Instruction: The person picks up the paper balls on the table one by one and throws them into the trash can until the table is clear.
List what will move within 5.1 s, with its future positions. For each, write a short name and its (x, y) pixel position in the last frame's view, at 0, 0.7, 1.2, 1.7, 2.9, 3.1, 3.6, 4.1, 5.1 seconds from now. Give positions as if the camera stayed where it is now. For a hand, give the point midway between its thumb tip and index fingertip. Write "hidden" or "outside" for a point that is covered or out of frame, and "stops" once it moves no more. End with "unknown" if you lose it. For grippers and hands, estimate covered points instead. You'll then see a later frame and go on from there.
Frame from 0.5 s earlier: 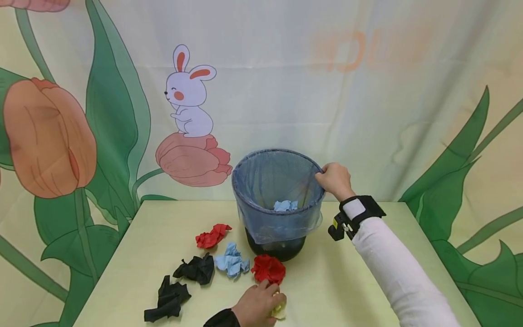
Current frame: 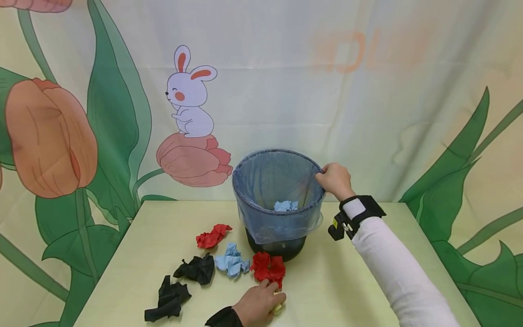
yellow crumpled paper ball: (277, 305) (279, 294) (281, 282) (286, 264) (281, 213) (280, 206) (281, 193) (282, 179) (280, 176)
left hand: (271, 293) (273, 283) (276, 273) (280, 257) (275, 209) (274, 202) (275, 193) (277, 180) (276, 176)

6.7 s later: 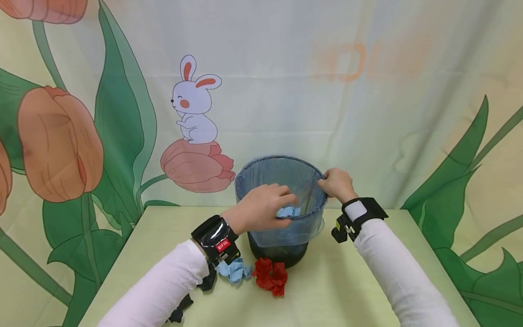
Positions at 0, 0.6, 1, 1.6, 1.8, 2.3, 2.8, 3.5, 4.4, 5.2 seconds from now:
red crumpled paper ball: (270, 276) (270, 276) (270, 276) (270, 276) (270, 276) (277, 284) (278, 282) (279, 284) (276, 289) (283, 286)
left hand: (284, 208) (290, 237) (286, 255) (277, 266) (276, 266) (277, 271) (277, 274) (274, 272) (271, 276) (277, 272)

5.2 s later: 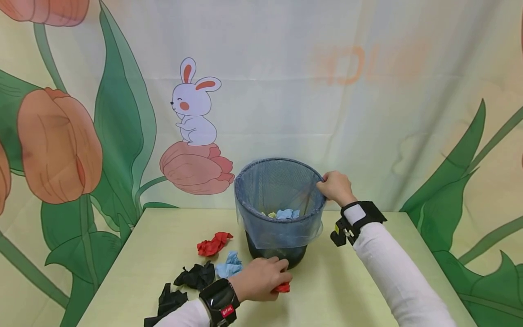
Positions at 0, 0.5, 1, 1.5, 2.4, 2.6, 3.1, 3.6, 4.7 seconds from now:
red crumpled paper ball: (281, 287) (285, 278) (293, 273) (301, 255) (292, 210) (290, 202) (290, 189) (287, 188) hidden
left hand: (276, 274) (279, 266) (286, 260) (292, 244) (284, 207) (283, 200) (283, 190) (280, 189) (275, 189)

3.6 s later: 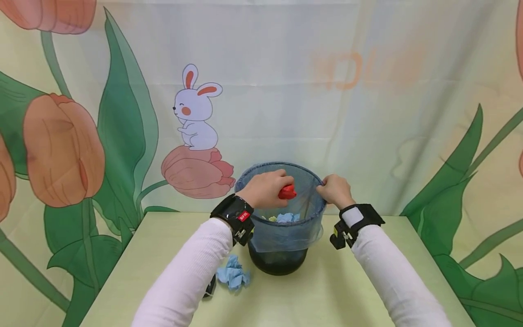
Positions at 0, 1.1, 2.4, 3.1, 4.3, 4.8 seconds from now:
light blue crumpled paper ball: (234, 274) (234, 274) (234, 274) (234, 274) (234, 274) (243, 284)
left hand: (280, 192) (276, 193) (237, 196) (237, 214) (245, 257) (243, 271)

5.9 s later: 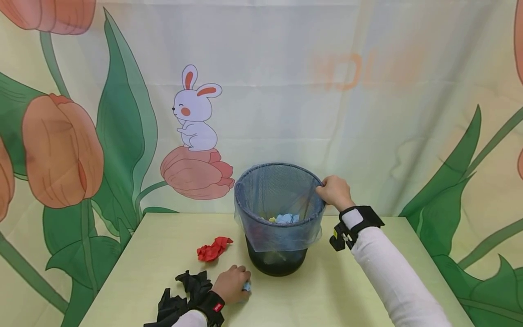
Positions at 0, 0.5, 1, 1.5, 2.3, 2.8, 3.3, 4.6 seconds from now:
light blue crumpled paper ball: (246, 286) (242, 271) (233, 253) (226, 231) (225, 202) (232, 190) (244, 181) (280, 194)
left hand: (244, 274) (240, 259) (232, 243) (227, 225) (227, 197) (231, 189) (242, 179) (274, 192)

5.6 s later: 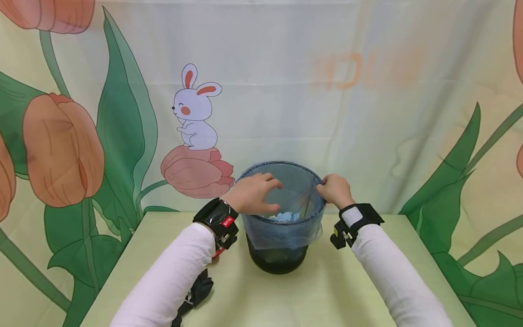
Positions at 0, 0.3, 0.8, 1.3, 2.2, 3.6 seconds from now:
left hand: (273, 195) (265, 198) (246, 201) (231, 223) (209, 266) (192, 298)

